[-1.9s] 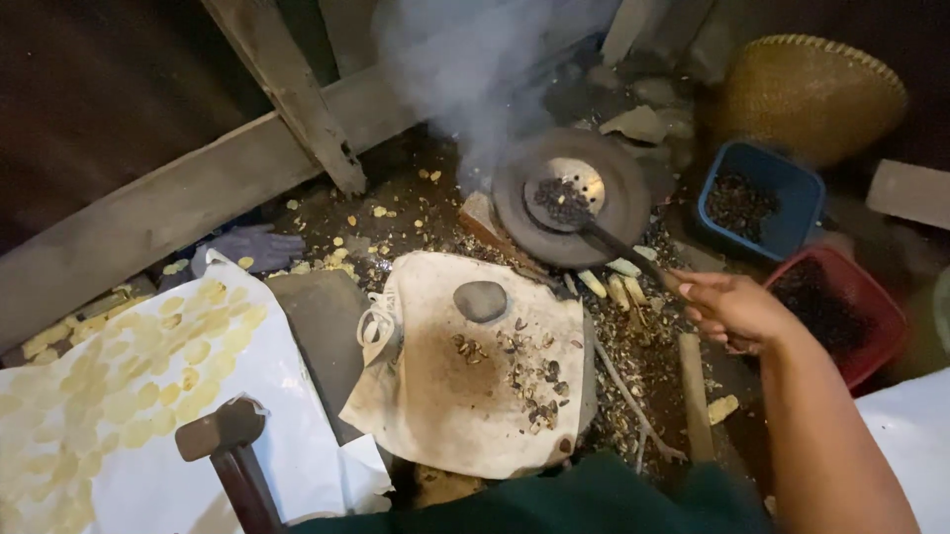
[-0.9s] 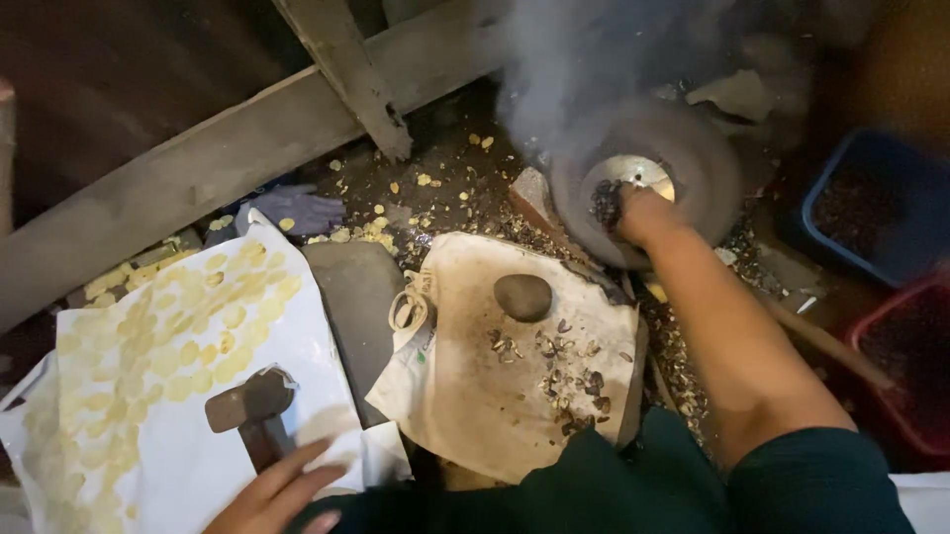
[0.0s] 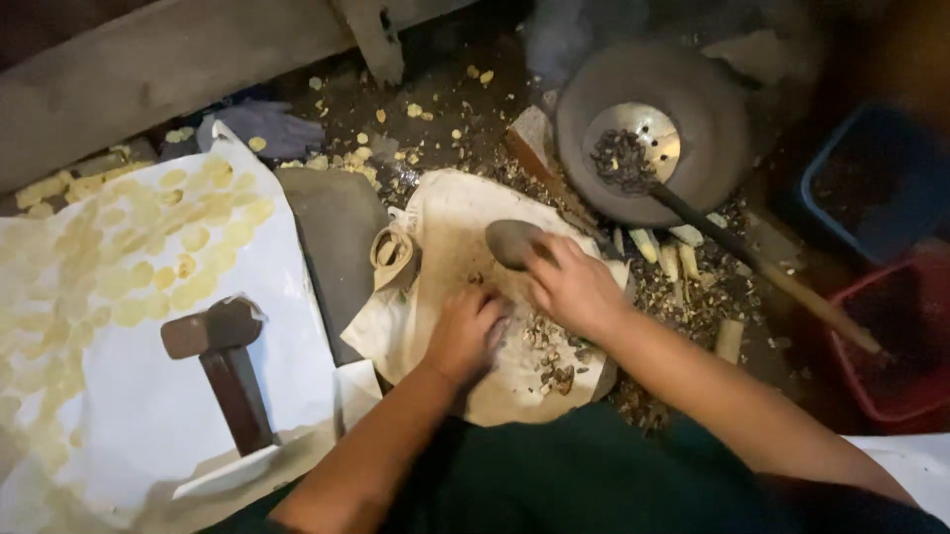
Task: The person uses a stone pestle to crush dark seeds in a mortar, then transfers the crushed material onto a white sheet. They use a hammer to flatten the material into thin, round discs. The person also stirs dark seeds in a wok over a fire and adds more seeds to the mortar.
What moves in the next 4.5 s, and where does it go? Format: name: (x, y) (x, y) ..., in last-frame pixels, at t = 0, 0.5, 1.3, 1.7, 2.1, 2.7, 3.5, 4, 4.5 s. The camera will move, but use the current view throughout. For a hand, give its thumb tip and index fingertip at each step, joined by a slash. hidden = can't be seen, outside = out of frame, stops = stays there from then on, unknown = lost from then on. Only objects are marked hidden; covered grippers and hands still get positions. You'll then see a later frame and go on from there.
round grey stone pestle: (517, 243) (563, 288) (531, 304) (530, 311) (512, 293) (519, 295) (517, 293) (518, 253) (499, 287)
handful of roasted seeds: (488, 301) (469, 304) (474, 311) (494, 309) (466, 308) (505, 321) stops
left hand: (506, 320)/(503, 307) (479, 320)/(487, 273) (489, 317)/(484, 301) (503, 311)/(498, 298) (478, 314)/(480, 290) (499, 313)/(492, 295) (473, 321)/(459, 294) (459, 319)/(462, 310) (473, 287)/(470, 278)
right hand: (529, 292)/(521, 262) (555, 302)/(563, 269) (524, 327)/(528, 287) (528, 331)/(526, 294) (505, 315)/(509, 279) (512, 319)/(514, 281) (516, 319)/(511, 282) (510, 279)/(512, 241) (500, 311)/(509, 281)

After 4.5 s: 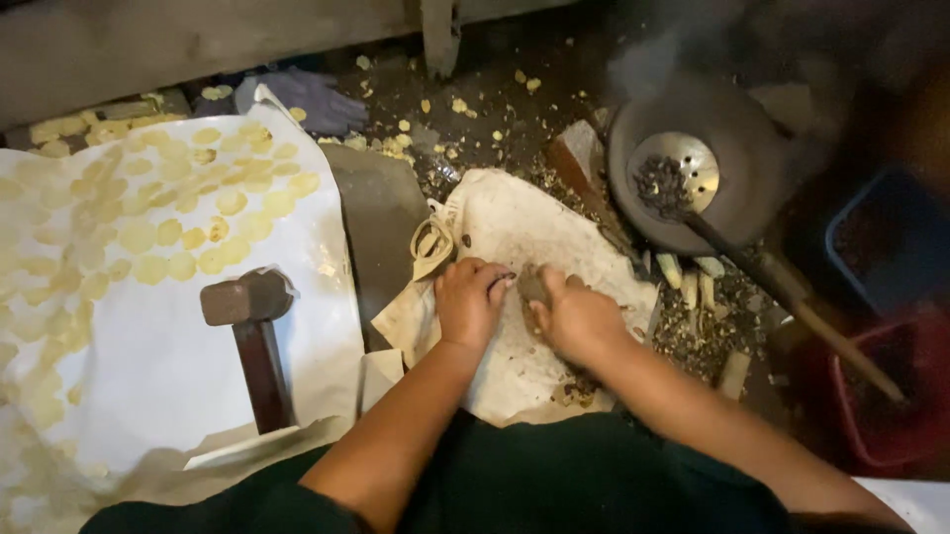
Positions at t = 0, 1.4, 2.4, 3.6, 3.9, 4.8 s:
round grey stone pestle: (534, 288) (581, 280) stops
square-headed hammer with dark handle: (255, 334) (255, 334) (255, 334) (252, 337) (316, 325) (244, 241)
handful of roasted seeds: (544, 328) (544, 328) (541, 331) (168, 310) (159, 289) (128, 308)
left hand: (506, 285)/(504, 275) (496, 310)/(488, 274) (522, 329)/(518, 298) (177, 270)/(189, 267) (217, 285)/(221, 265) (204, 306)/(199, 293)
right hand: (537, 312)/(547, 283) (555, 330)/(558, 315) (554, 333)/(559, 330) (241, 351)/(300, 320) (320, 337)/(343, 314) (239, 258)/(282, 237)

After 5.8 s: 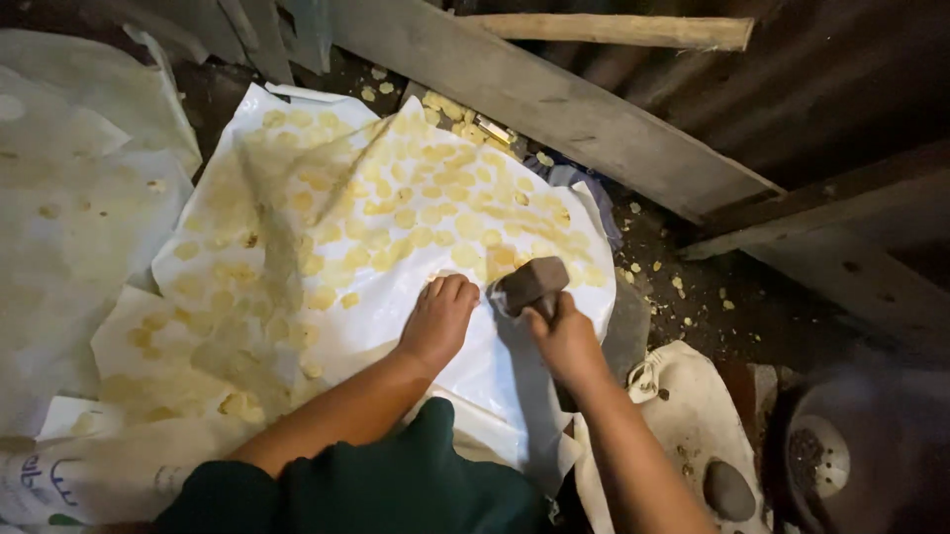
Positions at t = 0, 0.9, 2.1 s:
square-headed hammer with dark handle: (537, 301) (511, 297) (554, 263)
left hand: (476, 303)/(473, 298) (453, 294)/(456, 272) (459, 283)/(454, 279)
right hand: (526, 314)/(551, 311) (502, 316)/(527, 316) (528, 275)/(560, 284)

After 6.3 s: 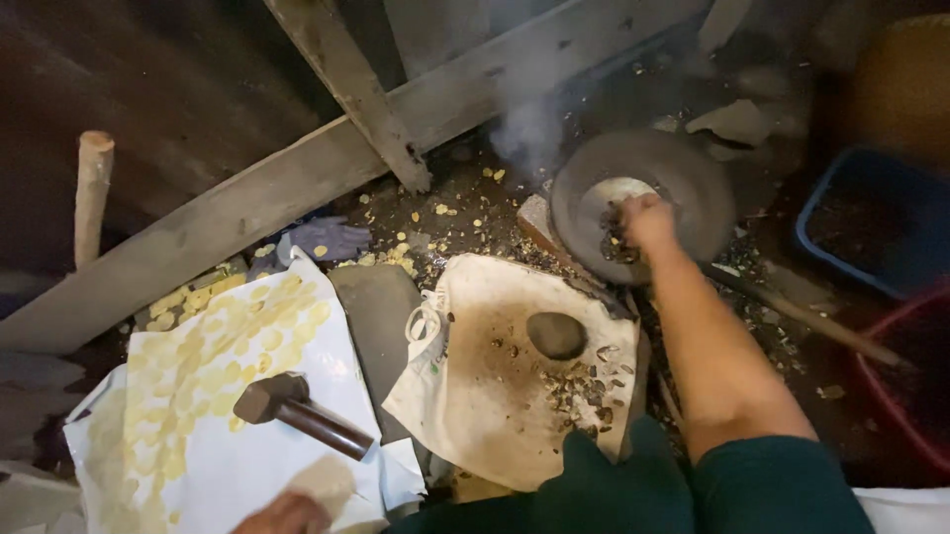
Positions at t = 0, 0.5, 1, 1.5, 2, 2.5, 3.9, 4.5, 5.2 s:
round grey stone pestle: (555, 335) (555, 335) (548, 327) (549, 352) (558, 365) (517, 355) (529, 362) (531, 348) (518, 343)
handful of roasted seeds: (620, 225) (478, 382) (522, 362) (522, 366) (519, 359) (503, 361) (511, 358) (511, 363) (530, 374)
left hand: (328, 499)/(336, 491) (470, 358)/(480, 365) (526, 370)/(532, 360) (527, 373)/(525, 356) (517, 363)/(512, 353) (504, 368)/(500, 351) (511, 365)/(504, 357) (494, 372)/(492, 362) (484, 376)/(483, 362)
right hand: (626, 206)/(627, 212) (487, 351)/(485, 334) (552, 356)/(540, 320) (543, 370)/(545, 335) (544, 375)/(558, 348) (527, 375)/(517, 343) (530, 382)/(531, 349) (524, 369)/(531, 339) (512, 362)/(519, 333)

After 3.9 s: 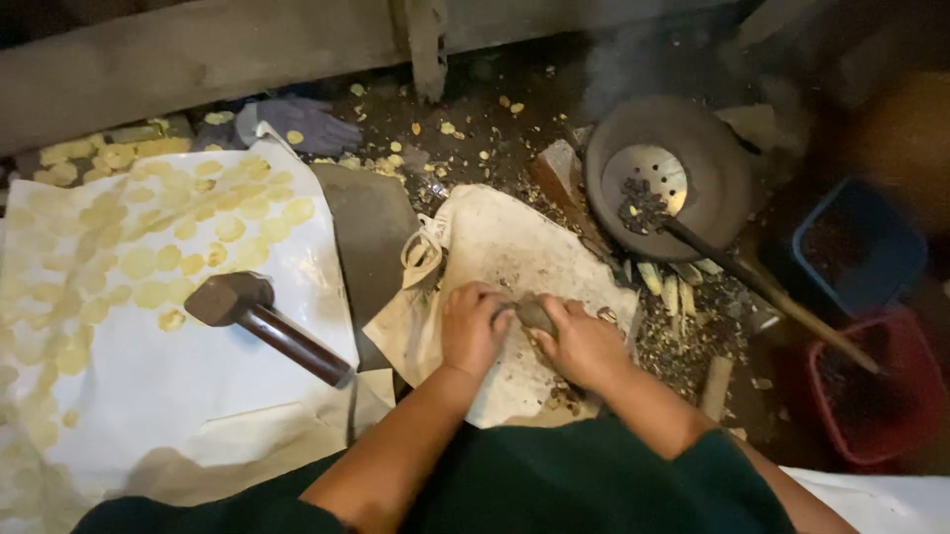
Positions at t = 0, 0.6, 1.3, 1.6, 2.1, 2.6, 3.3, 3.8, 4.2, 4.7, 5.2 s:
round grey stone pestle: (536, 314) (538, 301) (526, 294) (522, 288) (502, 298) (515, 283) (516, 285) (550, 286) stops
handful of roasted seeds: (506, 307) (506, 312) (522, 327) stops
left hand: (508, 314)/(503, 305) (490, 317)/(490, 307) (478, 320)/(480, 305) (488, 303)/(497, 290) (481, 314)/(473, 296) (477, 303)/(481, 295) (484, 320)/(471, 284) (484, 321)/(475, 290) (505, 311)/(503, 292) (492, 295)/(490, 289) (492, 314)/(498, 308)
right hand: (538, 335)/(542, 303) (532, 321)/(541, 292) (523, 312)/(532, 283) (520, 312)/(529, 285) (508, 319)/(507, 286) (516, 301)/(522, 275) (516, 305)/(522, 272) (559, 314)/(550, 280) (534, 351)/(543, 337) (573, 337)/(567, 334) (543, 344)/(542, 335)

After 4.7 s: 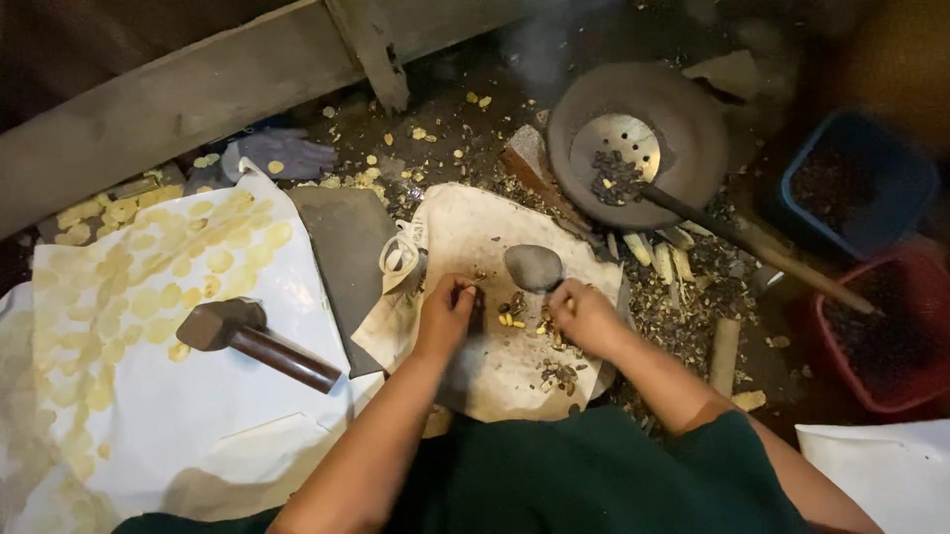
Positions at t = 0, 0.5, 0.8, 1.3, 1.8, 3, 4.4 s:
square-headed hammer with dark handle: (249, 340) (249, 340) (249, 340) (249, 340) (249, 340) (259, 328) (265, 217)
handful of roasted seeds: (511, 319) (511, 319) (506, 319) (452, 325) hidden (203, 295) (188, 322)
left hand: (473, 289)/(472, 283) (478, 308)/(484, 301) (478, 309)/(482, 300) (453, 304)/(464, 310) (495, 320)/(491, 310) (199, 304)/(203, 297) (199, 325)/(186, 312)
right hand: (557, 318)/(552, 317) (528, 330)/(527, 322) (516, 334)/(517, 322) (512, 339)/(499, 323) (536, 315)/(533, 306) (242, 353)/(269, 320) (243, 248)/(282, 230)

